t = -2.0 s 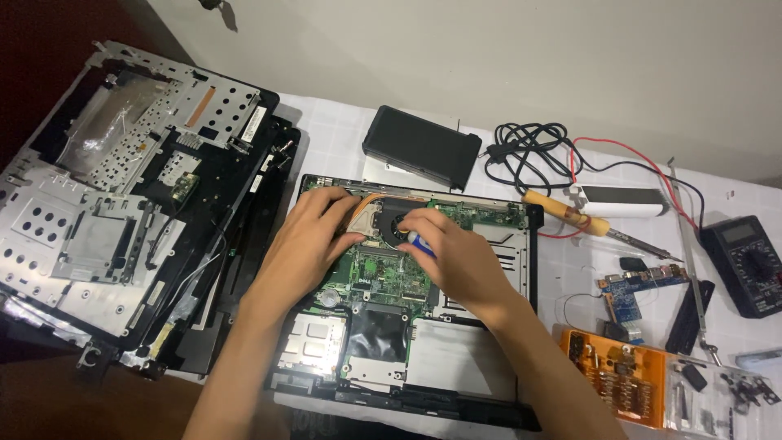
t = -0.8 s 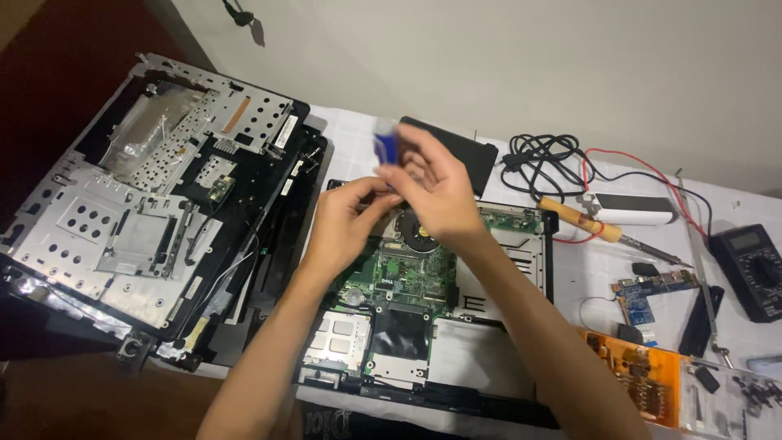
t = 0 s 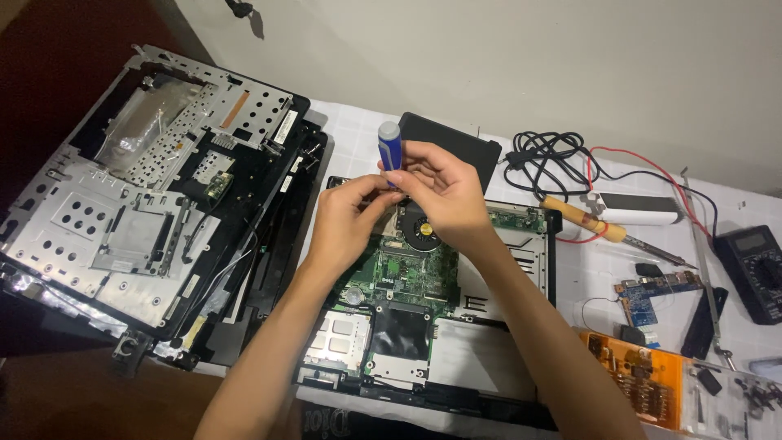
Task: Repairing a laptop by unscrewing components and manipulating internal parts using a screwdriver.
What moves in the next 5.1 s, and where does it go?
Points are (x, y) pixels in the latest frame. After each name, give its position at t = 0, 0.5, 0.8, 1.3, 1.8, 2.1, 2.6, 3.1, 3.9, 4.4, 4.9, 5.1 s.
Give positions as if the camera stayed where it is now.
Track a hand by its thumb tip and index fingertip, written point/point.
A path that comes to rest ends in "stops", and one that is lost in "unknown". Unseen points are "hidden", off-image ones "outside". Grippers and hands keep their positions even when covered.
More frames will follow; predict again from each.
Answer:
blue and gray screwdriver: (392, 159) (397, 164) (400, 157) (375, 166) (373, 165) (376, 165) (386, 170) (394, 175) (365, 150) stops
left hand: (399, 197)/(400, 191) (394, 198)/(399, 199) (403, 210)/(406, 203) (402, 207)/(400, 196) (406, 215)/(389, 213) (407, 214)/(391, 212) (408, 224)/(396, 214) (403, 222)/(401, 212) (387, 197)/(388, 190) (384, 198)/(383, 192) stops
right hand: (391, 174)/(389, 144) (381, 193)/(392, 152) (397, 175)/(390, 147) (379, 192)/(390, 157) (415, 207)/(411, 193) (396, 186)/(396, 167) (376, 187)/(379, 162) (371, 195)/(371, 179) (399, 230)/(408, 227) stops

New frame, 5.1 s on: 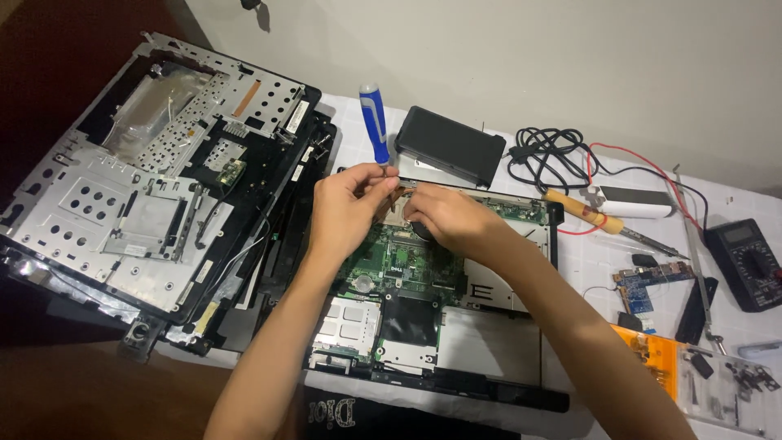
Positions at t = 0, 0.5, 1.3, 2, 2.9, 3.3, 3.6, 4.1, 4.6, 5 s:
blue and gray screwdriver: (378, 134) (375, 134) (368, 129) (370, 130) (368, 129) (366, 129) (367, 129) (367, 129) (399, 142) (388, 158)
left hand: (393, 185)/(394, 176) (392, 183)/(395, 173) (389, 180)/(390, 170) (388, 180)/(390, 173) (387, 178)/(390, 170) (387, 178)/(387, 170) (387, 178)/(388, 170) (387, 177)/(388, 170) (412, 188)/(414, 183) (408, 205)/(401, 204)
right hand: (407, 216)/(415, 214) (404, 211)/(412, 211) (415, 202)/(417, 203) (408, 206)/(417, 206) (398, 206)/(402, 208) (396, 214)/(400, 211) (396, 214)/(403, 211) (397, 216)/(404, 213) (479, 215)/(477, 218) (636, 292)/(636, 293)

